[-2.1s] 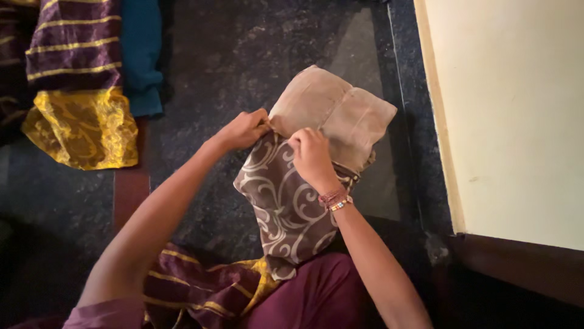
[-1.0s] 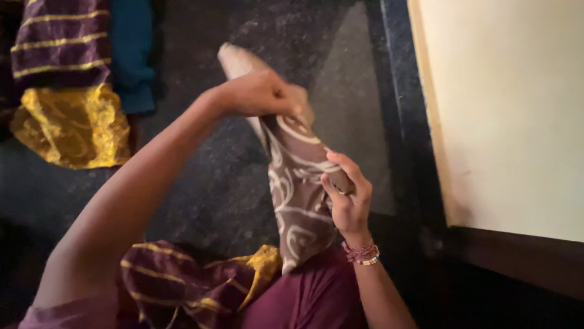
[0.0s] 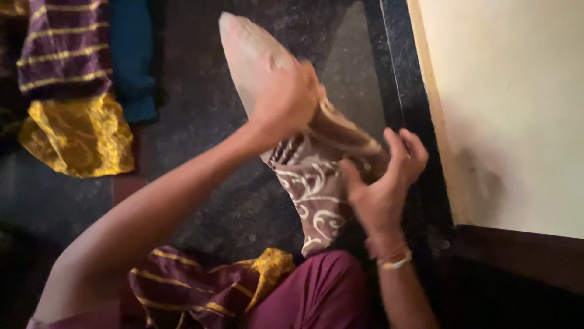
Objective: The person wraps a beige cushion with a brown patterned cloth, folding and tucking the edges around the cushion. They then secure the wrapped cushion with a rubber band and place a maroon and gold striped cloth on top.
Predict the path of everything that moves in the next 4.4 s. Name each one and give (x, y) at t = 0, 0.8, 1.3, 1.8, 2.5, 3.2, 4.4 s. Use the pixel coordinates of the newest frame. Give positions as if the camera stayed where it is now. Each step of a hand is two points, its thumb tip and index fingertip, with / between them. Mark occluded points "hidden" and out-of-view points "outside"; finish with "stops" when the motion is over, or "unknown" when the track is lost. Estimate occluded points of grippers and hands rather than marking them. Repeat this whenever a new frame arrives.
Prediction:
beige cushion: (260, 78) (245, 83) (286, 161) (282, 140) (278, 173) (275, 170) (280, 153)
brown swirl-patterned cushion cover: (319, 174) (345, 131) (366, 102) (324, 73) (289, 84) (283, 67) (297, 65)
left hand: (322, 82)/(311, 83) (315, 87)/(306, 90) (313, 126)/(328, 93) (291, 50)/(283, 43) (299, 125)/(306, 104) (289, 130)/(294, 102) (339, 161)/(332, 132)
right hand: (344, 161)/(390, 133) (337, 174)/(362, 162) (341, 119)/(339, 126) (318, 124)/(351, 101) (309, 172)/(336, 134) (320, 135)/(325, 120) (342, 126)/(338, 116)

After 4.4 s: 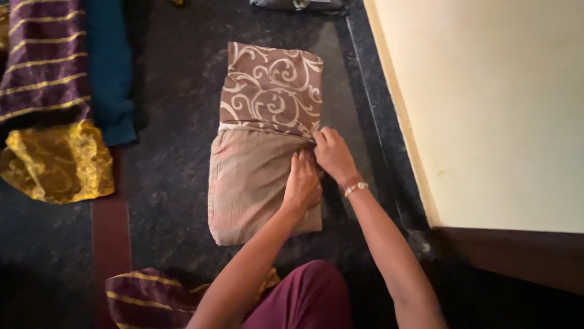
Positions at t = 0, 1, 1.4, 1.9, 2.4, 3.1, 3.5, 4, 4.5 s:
beige cushion: (260, 174) (258, 170) (256, 166) (257, 163) (256, 158) (256, 171) (231, 155) (268, 146) (270, 152)
brown swirl-patterned cushion cover: (272, 90) (271, 90) (285, 93) (291, 94) (300, 93) (288, 90) (289, 91) (249, 75) (248, 77)
left hand: (318, 178)/(310, 151) (311, 160)/(302, 144) (312, 180)/(315, 164) (313, 172)/(305, 165) (317, 168)/(310, 164) (247, 161)/(233, 136) (274, 168)/(248, 139) (287, 152)/(276, 131) (225, 136)/(222, 118)
right hand: (318, 145)/(314, 136) (318, 151)/(318, 144) (320, 155)/(321, 150) (322, 163)/(320, 157) (322, 170)/(321, 163) (239, 116)/(245, 105) (230, 99)/(232, 98) (215, 122)/(217, 114) (222, 123)/(219, 121)

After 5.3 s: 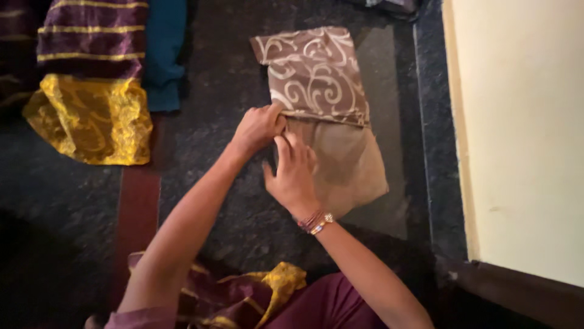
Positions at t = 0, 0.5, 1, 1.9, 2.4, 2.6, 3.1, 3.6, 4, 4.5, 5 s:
beige cushion: (333, 160) (348, 136) (355, 125) (344, 126) (341, 130) (325, 135) (313, 136) (295, 142) (297, 130) (296, 121) (304, 117)
brown swirl-patterned cushion cover: (313, 75) (300, 60) (284, 70) (285, 63) (288, 64) (282, 60) (282, 57) (291, 57) (307, 49) (297, 47) (299, 44)
left hand: (281, 117)/(275, 118) (283, 134)/(281, 131) (297, 157)/(299, 148) (331, 97)/(332, 92) (330, 118)/(332, 110) (339, 92)/(332, 85) (346, 90)/(339, 82) (340, 107)/(342, 103) (280, 103)/(278, 92) (240, 85)/(239, 79) (237, 91)/(234, 89)
right hand: (271, 158)/(280, 135) (295, 148)/(291, 127) (295, 139)/(298, 118) (347, 150)/(351, 147) (319, 148)/(324, 139) (355, 151)/(349, 164) (343, 105)/(349, 101) (321, 114)/(327, 104) (329, 126)/(345, 110) (254, 139)/(246, 122) (267, 125)/(264, 107)

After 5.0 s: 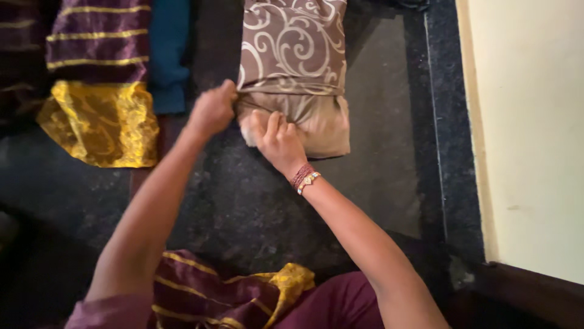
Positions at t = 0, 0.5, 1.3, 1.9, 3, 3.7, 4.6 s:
beige cushion: (299, 117) (306, 107) (299, 72) (300, 67) (324, 155) (316, 171) (320, 170)
brown swirl-patterned cushion cover: (293, 46) (276, 44) (293, 23) (277, 33) (330, 70) (321, 83) (326, 87)
left hand: (233, 94)/(231, 93) (242, 110)/(242, 106) (260, 59)/(255, 56) (277, 99)/(274, 97) (344, 116)/(351, 99) (300, 147)/(299, 132) (260, 123)/(260, 117)
right hand: (263, 126)/(259, 108) (266, 127)/(269, 121) (295, 92)/(306, 82) (307, 74)/(319, 57) (374, 122)/(374, 125) (362, 150)/(368, 155) (286, 152)/(294, 137)

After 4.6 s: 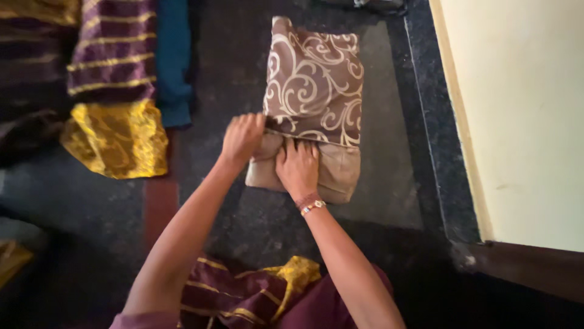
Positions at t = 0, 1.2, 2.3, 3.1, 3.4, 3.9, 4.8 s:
beige cushion: (315, 164) (329, 146) (317, 146) (280, 145) (285, 145) (282, 140) (287, 140)
brown swirl-patterned cushion cover: (314, 87) (299, 81) (281, 73) (284, 73) (292, 74) (303, 68) (309, 74)
left hand: (255, 126)/(255, 120) (267, 153)/(265, 149) (345, 107)/(342, 106) (344, 123)/(342, 119) (345, 125)/(345, 120) (340, 130)/(343, 122) (257, 118)/(254, 103)
right hand: (281, 150)/(288, 136) (265, 155)/(271, 142) (332, 129)/(354, 114) (334, 141)/(351, 142) (337, 137)/(340, 133) (310, 135)/(316, 125) (281, 158)/(275, 158)

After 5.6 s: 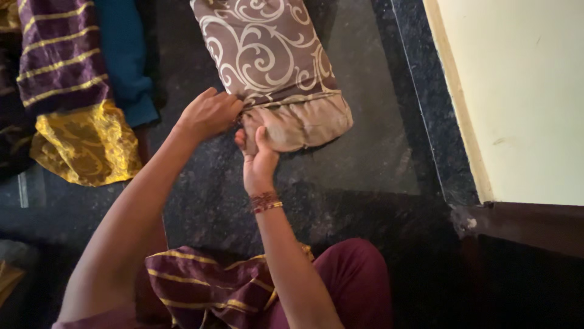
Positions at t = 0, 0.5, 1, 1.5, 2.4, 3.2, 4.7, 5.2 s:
beige cushion: (297, 121) (300, 100) (294, 84) (296, 99) (288, 135) (369, 81) (447, 68) (379, 55)
brown swirl-patterned cushion cover: (265, 48) (246, 48) (228, 44) (231, 50) (246, 62) (272, 149) (346, 129) (313, 135)
left hand: (234, 115)/(232, 111) (243, 117)/(242, 112) (242, 111)/(239, 109) (250, 123)/(247, 120) (237, 126)/(238, 125) (225, 71)/(213, 59) (288, 50)/(282, 42) (233, 26)/(224, 9)
right hand: (263, 127)/(254, 119) (252, 114)/(252, 107) (246, 124)/(244, 127) (311, 104)/(339, 87) (334, 94)/(330, 92) (451, 99)/(440, 77) (536, 124)/(540, 110) (535, 68)/(526, 87)

